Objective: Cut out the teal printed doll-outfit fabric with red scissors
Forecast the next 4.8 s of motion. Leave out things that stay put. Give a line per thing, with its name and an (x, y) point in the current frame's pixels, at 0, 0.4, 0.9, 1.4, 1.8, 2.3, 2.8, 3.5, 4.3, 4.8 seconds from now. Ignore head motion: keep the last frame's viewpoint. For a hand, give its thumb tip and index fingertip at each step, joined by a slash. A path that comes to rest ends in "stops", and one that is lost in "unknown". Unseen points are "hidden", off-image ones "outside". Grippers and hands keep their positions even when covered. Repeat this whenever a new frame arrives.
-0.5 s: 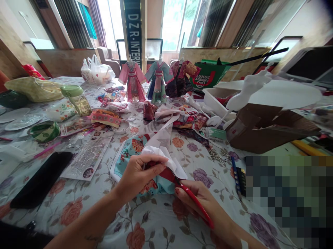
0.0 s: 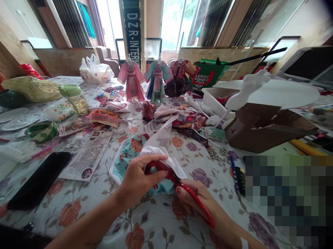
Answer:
right hand: (175, 188)/(187, 206) (175, 188)/(187, 205) (175, 189)/(188, 205) (174, 191)/(188, 205) (172, 190)/(186, 205) (172, 189)/(184, 205) (173, 186)/(183, 209) (172, 187)/(187, 204) (171, 189)/(184, 209) (171, 187)/(181, 209)

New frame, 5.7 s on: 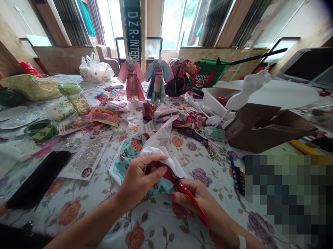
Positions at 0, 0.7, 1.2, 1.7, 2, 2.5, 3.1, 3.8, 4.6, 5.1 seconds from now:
right hand: (170, 192)/(182, 202) (173, 190)/(185, 207) (171, 190)/(187, 207) (171, 189)/(188, 205) (171, 188)/(185, 206) (171, 188)/(182, 208) (171, 191)/(185, 206) (170, 192)/(180, 206) (170, 190)/(182, 204) (170, 192)/(183, 203)

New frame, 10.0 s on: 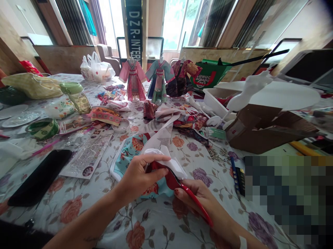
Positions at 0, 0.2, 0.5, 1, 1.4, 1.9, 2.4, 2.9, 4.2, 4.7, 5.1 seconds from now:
left hand: (167, 170)/(170, 161) (166, 169)/(170, 160) (167, 170)/(170, 159) (167, 172)/(171, 161) (167, 172)/(170, 161) (167, 173)/(170, 161) (167, 174)/(171, 160) (168, 176)/(173, 163) (166, 171)/(169, 160) (167, 176)/(173, 163) (167, 177)/(173, 164)
right hand: (172, 187)/(182, 212) (172, 186)/(182, 209) (173, 186)/(188, 207) (173, 187)/(182, 207) (172, 188)/(182, 210) (172, 186)/(182, 209) (172, 191)/(182, 211) (173, 191)/(182, 208) (173, 189)/(184, 211) stops

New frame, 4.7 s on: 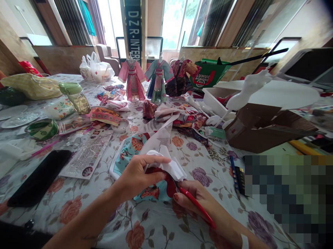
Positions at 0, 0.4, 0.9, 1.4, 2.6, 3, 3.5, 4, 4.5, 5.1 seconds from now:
red-handled scissors: (189, 196) (190, 196) (190, 197) (190, 198) (210, 186) (197, 195) (201, 183) (199, 185) (219, 174) (219, 171)
teal printed fabric with red trim and white border: (146, 155) (146, 155) (146, 155) (145, 155) (159, 171) (153, 180) (153, 170) (153, 173) (157, 178) (159, 168)
left hand: (167, 175)/(172, 162) (166, 177)/(172, 164) (166, 178)/(173, 165) (167, 179)/(172, 165) (153, 147)/(154, 138) (153, 139)/(156, 132) (151, 146)/(153, 138) (158, 158)/(157, 146) (175, 155)/(183, 161) (139, 142)/(137, 143)
right hand: (172, 192)/(182, 210) (174, 191)/(183, 212) (173, 191)/(183, 212) (172, 192)/(183, 213) (195, 175)/(203, 198) (177, 187)/(191, 201) (183, 175)/(198, 192) (182, 176)/(197, 194) (194, 179)/(198, 169) (196, 170)/(207, 172)

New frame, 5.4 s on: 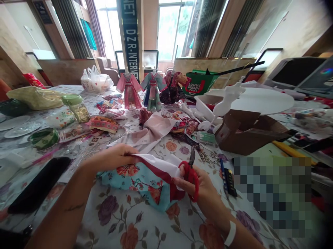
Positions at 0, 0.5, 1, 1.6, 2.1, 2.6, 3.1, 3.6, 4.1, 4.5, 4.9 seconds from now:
red-handled scissors: (190, 173) (199, 169) (204, 174) (192, 174) (196, 169) (190, 167) (189, 156) (196, 162) (182, 181) (178, 186) (176, 185)
teal printed fabric with red trim and white border: (145, 177) (148, 173) (151, 180) (150, 185) (149, 182) (143, 187) (143, 185) (145, 181) (143, 178) stops
left hand: (141, 160)/(139, 164) (155, 146)/(156, 153) (159, 153)/(161, 146) (173, 151)/(176, 152) (163, 155)/(163, 148) (169, 187)/(174, 185) (160, 171)/(164, 170) (159, 164)/(163, 162) (156, 162)/(156, 157) (155, 163)/(157, 156) (152, 159)/(156, 157)
right hand: (173, 175)/(183, 177) (180, 169)/(189, 172) (180, 173)/(191, 175) (176, 186)/(181, 176) (176, 170)/(186, 171) (173, 172)/(183, 171) (173, 167)/(181, 163) (183, 157)/(182, 163) (169, 180)/(178, 195) (164, 186)/(180, 194) (160, 183)/(178, 193)

